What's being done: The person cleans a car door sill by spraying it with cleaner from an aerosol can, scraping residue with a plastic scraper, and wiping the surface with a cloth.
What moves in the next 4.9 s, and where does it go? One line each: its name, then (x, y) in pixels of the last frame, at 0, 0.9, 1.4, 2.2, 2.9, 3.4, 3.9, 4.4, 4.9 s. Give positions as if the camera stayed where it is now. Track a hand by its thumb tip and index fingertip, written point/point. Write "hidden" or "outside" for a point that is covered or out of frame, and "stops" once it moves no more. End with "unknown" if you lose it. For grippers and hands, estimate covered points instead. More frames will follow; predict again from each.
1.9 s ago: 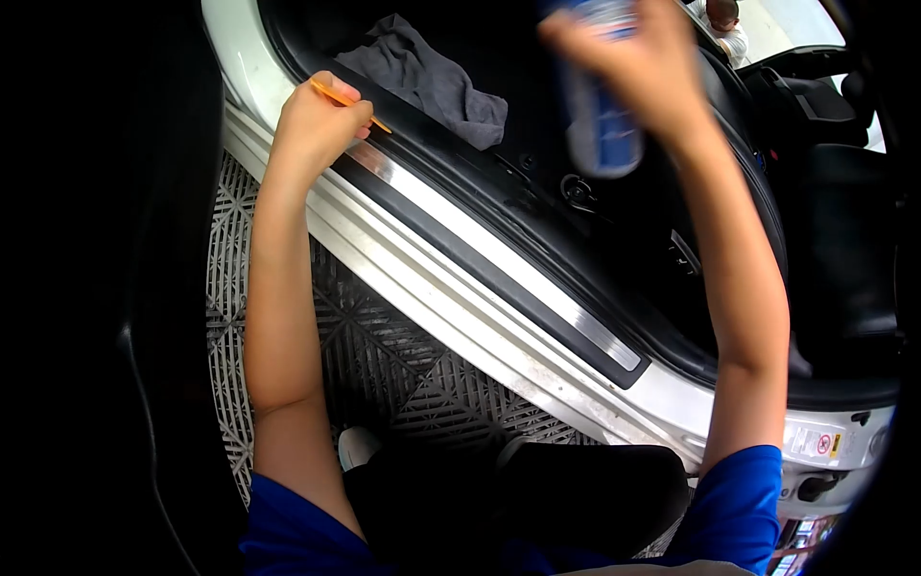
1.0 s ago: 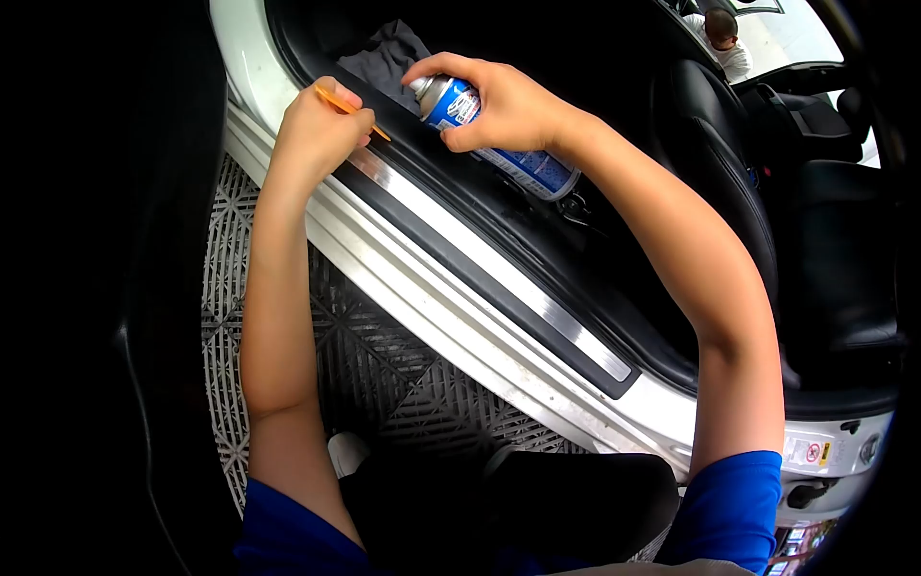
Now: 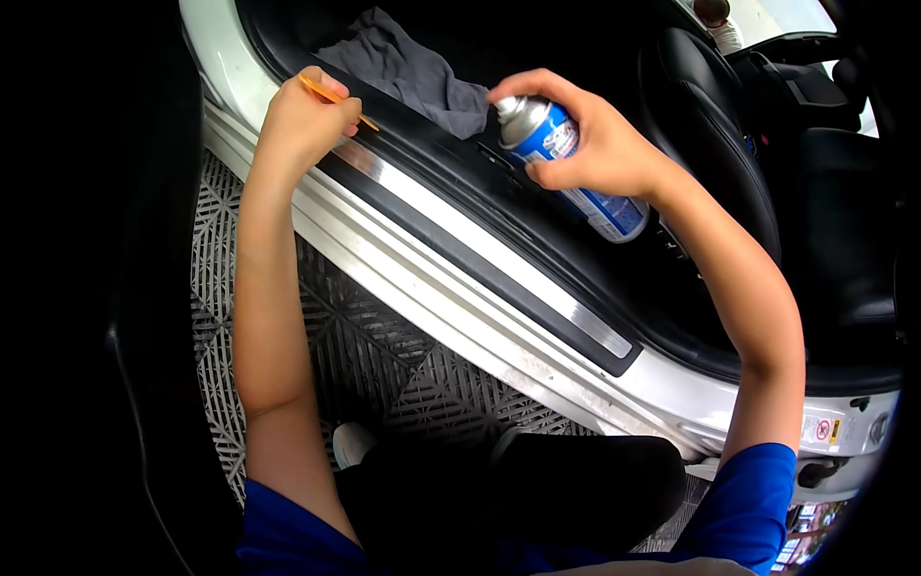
blue aerosol spray can: (573, 168) (605, 226) (757, 115) (597, 223) (597, 213) (598, 230) (622, 255) (626, 256) (625, 146)
orange plastic scraper: (340, 102) (370, 113) (366, 113) (357, 112) (360, 111) (362, 114) (365, 112) (367, 112) (348, 72)
left hand: (352, 104)/(339, 100) (386, 113)/(371, 110) (390, 112)/(372, 111) (379, 113)/(363, 110) (385, 113)/(367, 111) (386, 114)/(370, 113) (389, 113)/(371, 111) (391, 114)/(371, 112) (381, 68)/(370, 58)
right hand: (542, 177)/(496, 111) (572, 223)/(548, 152) (746, 95)/(743, 41) (559, 215)/(536, 151) (560, 206)/(534, 138) (562, 224)/(539, 150) (594, 249)/(569, 177) (597, 255)/(575, 181) (585, 104)/(604, 33)

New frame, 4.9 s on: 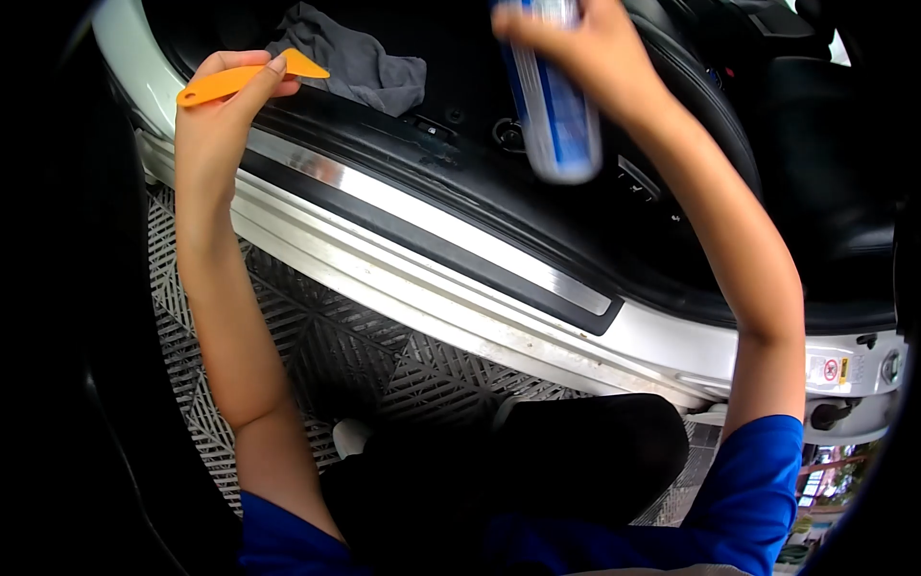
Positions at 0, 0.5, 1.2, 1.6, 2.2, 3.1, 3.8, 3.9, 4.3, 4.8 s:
blue aerosol spray can: (553, 86) (473, 49) stops
orange plastic scraper: (253, 78) (261, 67) (303, 57) (303, 53) (322, 57) (323, 59) (332, 60) (336, 59) (329, 56) (349, 63)
left hand: (283, 65)/(275, 57) (283, 58)/(277, 51) (317, 57)/(302, 61) (319, 74)/(308, 72) (327, 77)/(312, 79) (340, 80)/(326, 79) (342, 81)/(325, 79) (341, 79)/(324, 77) (343, 80)/(327, 75) (352, 85)/(335, 79)
right hand: (498, 50)/outside (449, 35)/(506, 6) (642, 125)/(609, 70) (696, 272)/(664, 231) (669, 293)/(634, 260) (645, 298)/(608, 272) (638, 302)/(603, 277) (638, 304)/(602, 280) unknown

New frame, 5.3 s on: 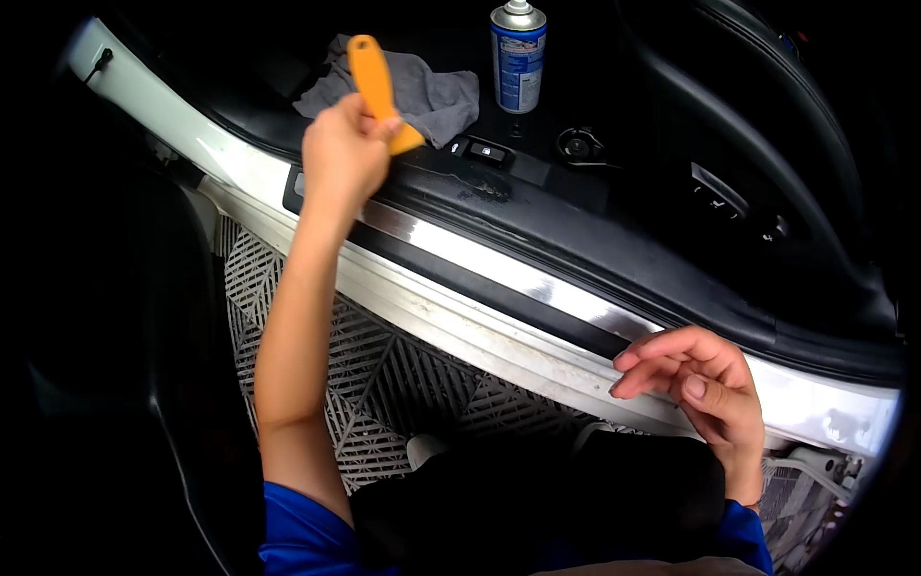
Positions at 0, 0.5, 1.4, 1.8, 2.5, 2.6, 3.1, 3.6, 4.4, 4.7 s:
orange plastic scraper: (380, 96) (386, 97) (387, 104) (325, 104) (299, 114) (291, 117) (344, 116) (403, 120) (431, 105) (466, 114)
left hand: (392, 118)/(377, 117) (396, 119)/(380, 115) (404, 130)/(385, 126) (338, 115)/(324, 119) (314, 129)/(299, 135) (317, 129)/(303, 134) (355, 131)/(341, 134) (415, 143)/(397, 140) (458, 136)/(438, 128) (466, 135)/(444, 129)

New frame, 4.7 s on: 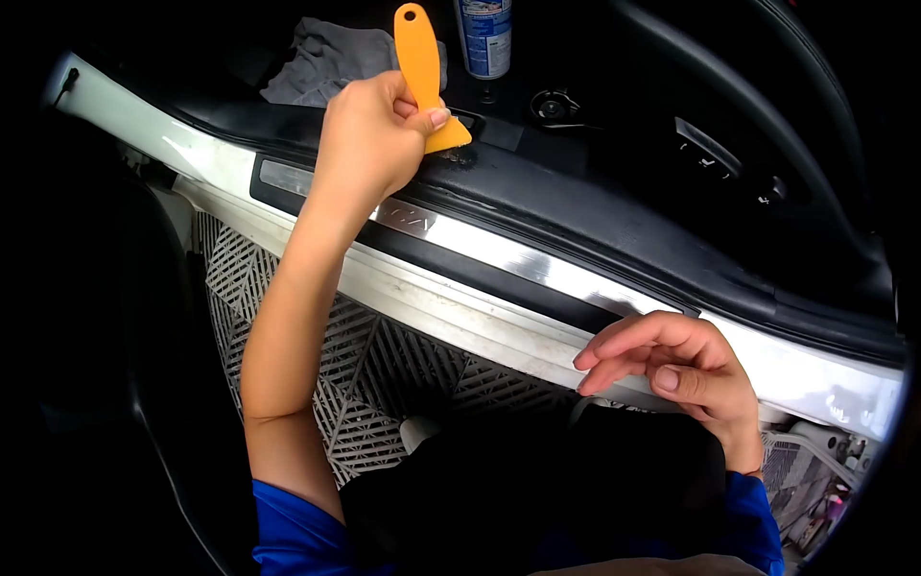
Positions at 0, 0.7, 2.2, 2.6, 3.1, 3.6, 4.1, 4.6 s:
orange plastic scraper: (424, 81) (426, 76) (437, 88) (448, 90) (457, 76) (518, 95) (527, 90) (530, 98)
left hand: (426, 103)/(404, 99) (437, 106)/(419, 100) (446, 122)/(436, 106) (451, 117)/(440, 103) (461, 107)/(450, 91) (519, 129)/(499, 116) (529, 124)/(508, 112) (528, 125)/(512, 110)
right hand: (652, 378)/(608, 345) (647, 384)/(603, 351) (647, 389)/(600, 354) (643, 393)/(596, 355) (643, 395)/(598, 358) (632, 394)/(590, 362) stops

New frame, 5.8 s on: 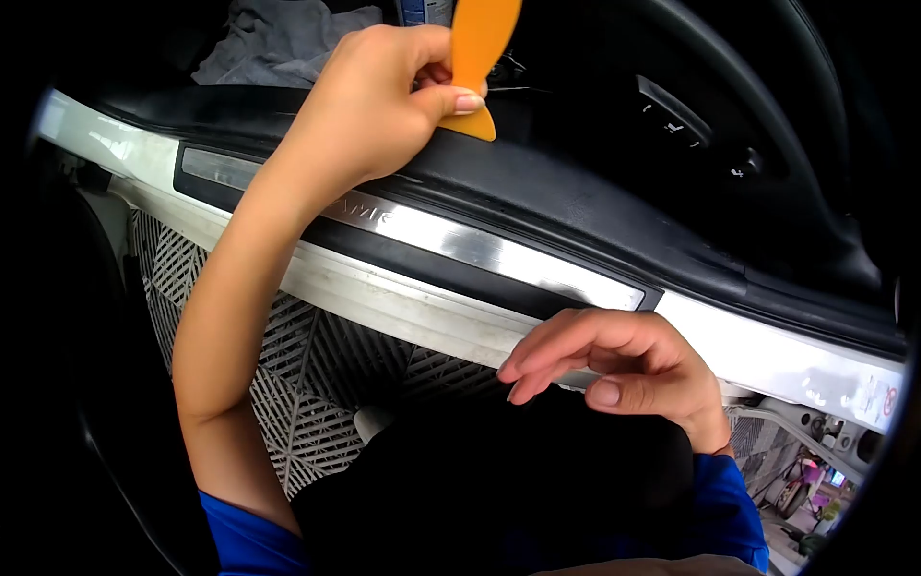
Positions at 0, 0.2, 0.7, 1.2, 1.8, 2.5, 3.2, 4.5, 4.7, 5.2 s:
orange plastic scraper: (475, 60) (477, 25) (672, 139) (565, 109) (545, 111) (517, 101) (440, 98) (433, 130) (436, 127) (430, 132)
left hand: (466, 99)/(459, 80) (456, 84)/(462, 63) (440, 128)/(398, 3) (225, 66)/(229, 54) (205, 71)/(210, 51) (201, 79)/(205, 53) (127, 117)/(159, 71) (136, 117)/(170, 74) (139, 118)/(174, 75) (147, 111)/(183, 73)
right hand: (583, 396)/(535, 358) (647, 322)/(617, 228) (666, 104)/(609, 80) (500, 100)/(526, 113) (486, 117)/(513, 124) (463, 116)/(491, 120) (385, 134)/(384, 112) (385, 129)/(375, 125) (388, 133)/(379, 129) (377, 132)/(367, 126)

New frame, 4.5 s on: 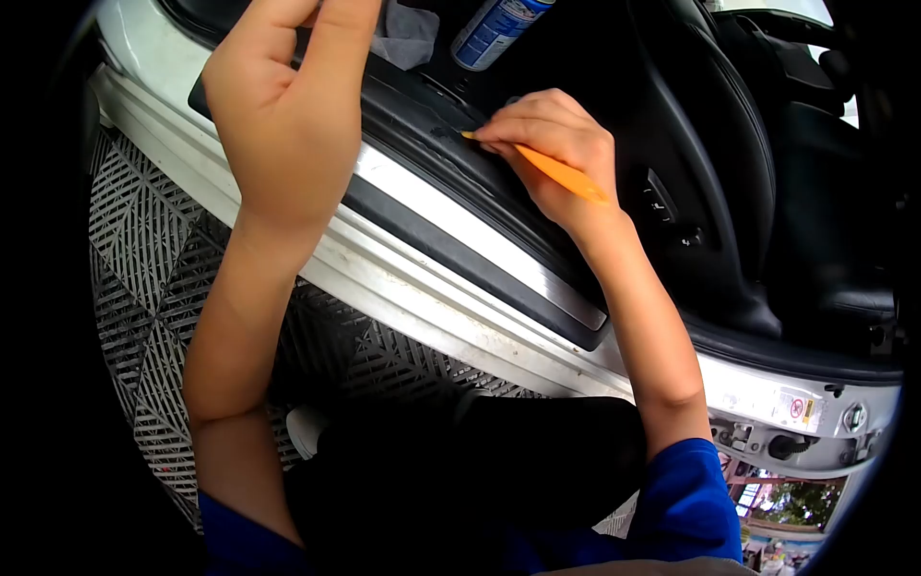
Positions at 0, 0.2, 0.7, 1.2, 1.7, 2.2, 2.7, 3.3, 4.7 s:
orange plastic scraper: (537, 163) (542, 161) (536, 163) (543, 165) (543, 164) (547, 167) (550, 164) (536, 144) (633, 139)
gray cloth: (401, 33) (401, 33) (401, 33) (401, 33) (401, 33) (401, 33) (401, 33) (401, 33) outside
right hand: (491, 143)/(490, 138) (493, 148)/(493, 142) (484, 143)/(486, 136) (496, 147)/(496, 141) (490, 145)/(492, 138) (494, 149)/(495, 143) (494, 147)/(494, 142) (480, 132)/(480, 126) (608, 133)/(613, 114)

